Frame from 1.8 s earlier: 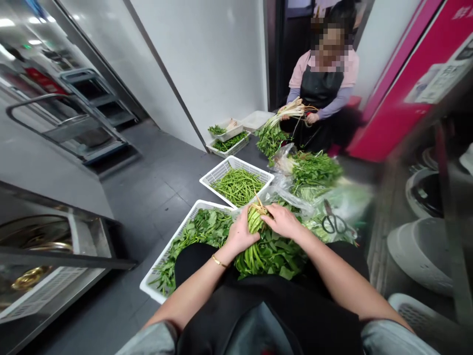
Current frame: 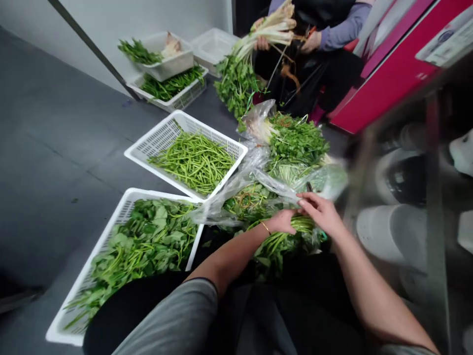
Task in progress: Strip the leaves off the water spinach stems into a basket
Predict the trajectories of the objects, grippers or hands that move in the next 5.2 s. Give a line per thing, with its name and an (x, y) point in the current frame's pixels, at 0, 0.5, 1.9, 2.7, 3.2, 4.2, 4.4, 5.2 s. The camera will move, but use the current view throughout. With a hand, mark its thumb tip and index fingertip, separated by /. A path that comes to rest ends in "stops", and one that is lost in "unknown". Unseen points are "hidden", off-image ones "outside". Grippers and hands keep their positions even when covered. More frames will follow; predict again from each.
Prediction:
bunch of water spinach: (285, 237) (267, 221) (257, 221) (258, 219) (241, 234) (170, 314) (180, 311) (161, 308)
left hand: (292, 230)/(298, 209) (255, 229)/(252, 206) (259, 217)/(257, 216) (256, 226)/(254, 219) (231, 248)/(231, 240) (168, 303)/(173, 284) (181, 302)/(180, 278) (149, 287)/(155, 277)
right hand: (299, 200)/(295, 195) (288, 221)/(288, 216) (260, 238)/(258, 225) (262, 228)/(257, 224) unknown

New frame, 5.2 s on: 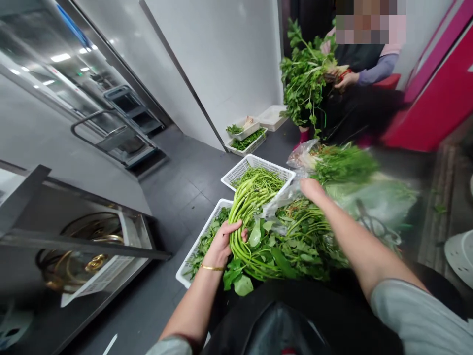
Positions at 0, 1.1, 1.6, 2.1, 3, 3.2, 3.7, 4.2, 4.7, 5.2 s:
bunch of water spinach: (245, 237) (267, 215) (265, 221) (256, 225) (281, 219) (270, 219) (279, 222) (269, 221) (280, 224) (272, 227)
left hand: (243, 221)/(243, 223) (266, 217)/(270, 212) (263, 208)/(266, 209) (261, 213)/(257, 206) (287, 238)/(287, 216) (270, 229)/(274, 215) (279, 232)/(283, 222) (275, 231)/(275, 219) (284, 242)/(282, 220) (278, 239)/(275, 230)

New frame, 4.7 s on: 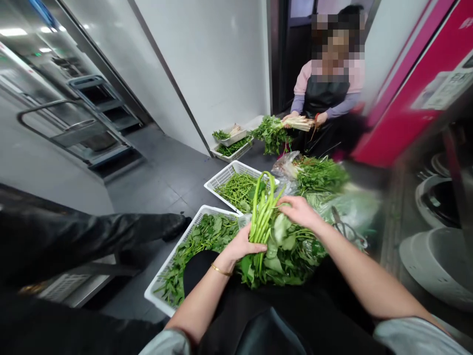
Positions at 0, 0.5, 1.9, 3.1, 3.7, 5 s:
bunch of water spinach: (262, 232) (255, 235) (253, 235) (262, 252) (261, 238) (261, 234)
left hand: (266, 250)/(264, 227) (260, 247)/(258, 238) (259, 255)/(258, 236) (265, 253)/(272, 236) (255, 244)/(259, 222) (224, 235)/(237, 222)
right hand: (278, 206)/(274, 204) (275, 217)/(270, 214) (265, 220)/(266, 218) (318, 192)/(316, 191) (318, 191)/(318, 189) (273, 241)/(262, 219)

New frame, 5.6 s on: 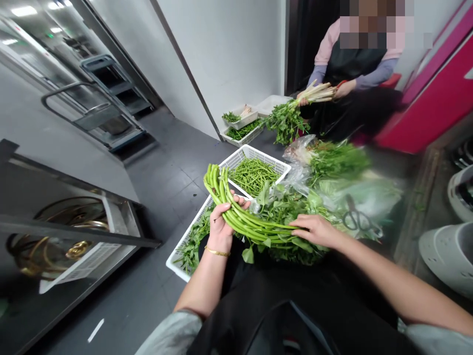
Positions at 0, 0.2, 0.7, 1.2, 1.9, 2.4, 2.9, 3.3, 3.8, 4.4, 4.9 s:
bunch of water spinach: (253, 228) (256, 229) (249, 223) (244, 218) (246, 218) (247, 226) (250, 233) (248, 228) (245, 232) (246, 228) (249, 234)
handful of water spinach leaves: hidden hidden hidden hidden hidden (324, 211) (306, 250) (373, 222) (313, 244) (314, 258) (329, 262)
left hand: (233, 205)/(233, 195) (242, 210)/(241, 202) (245, 207)/(242, 203) (239, 202)/(234, 200) (240, 204)/(236, 201) (243, 213)/(238, 210) (248, 222)/(246, 217) (236, 217)/(235, 210) (226, 221)/(222, 213) (236, 213)/(234, 204) (244, 209)/(241, 205)
right hand: (295, 229)/(288, 222) (307, 216)/(300, 215) (314, 208)/(310, 207) (315, 210)/(311, 214) (353, 178)/(351, 178) (339, 185)/(332, 193) (280, 236)/(288, 242) (373, 197)/(376, 206) (308, 211)/(303, 199) (296, 241)/(297, 243) (306, 238)/(305, 241)

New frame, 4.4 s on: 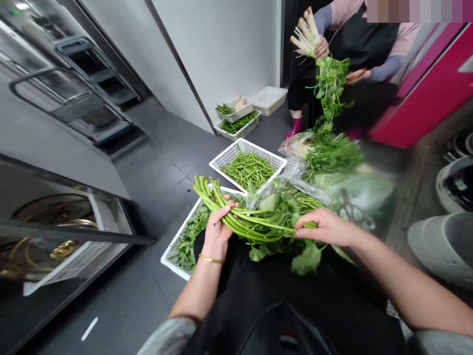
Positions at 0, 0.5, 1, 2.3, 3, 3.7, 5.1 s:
handful of water spinach leaves: (310, 250) (325, 254) (350, 206) (355, 238) (298, 237) (356, 216) (392, 204)
left hand: (231, 208)/(229, 199) (240, 203)/(236, 199) (238, 201)/(233, 199) (238, 213)/(234, 205) (235, 217)/(233, 208) (223, 217)/(218, 209) (217, 202)/(216, 199)
right hand: (293, 235)/(294, 236) (303, 231)/(301, 234) (342, 188)/(339, 197) (366, 204)/(368, 221) (282, 216)/(279, 216) (352, 210)/(344, 203) (401, 184)/(396, 191)

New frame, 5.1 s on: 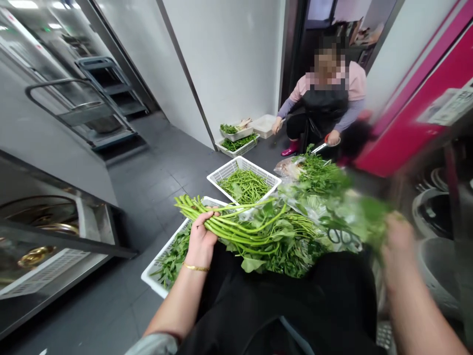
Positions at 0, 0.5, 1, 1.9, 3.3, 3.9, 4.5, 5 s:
bunch of water spinach: (235, 231) (238, 235) (242, 232) (243, 234) (222, 239) (222, 230) (236, 233) (235, 230)
handful of water spinach leaves: (370, 222) (289, 231) (298, 238) (275, 253) (290, 247) (301, 250) (294, 243) (315, 216)
left hand: (215, 211)/(214, 209) (218, 216)/(215, 211) (234, 218)/(230, 213) (245, 225)/(245, 220) (190, 230)/(185, 222) (217, 217)/(214, 212) (219, 212)/(216, 208) (222, 213)/(220, 211)
right hand: (375, 204)/(372, 211) (274, 213)/(273, 213) (291, 216)/(293, 215) (260, 234)/(258, 230) (282, 226)/(277, 224) (294, 228)/(293, 234) (292, 218)/(291, 215) (325, 204)/(322, 208)

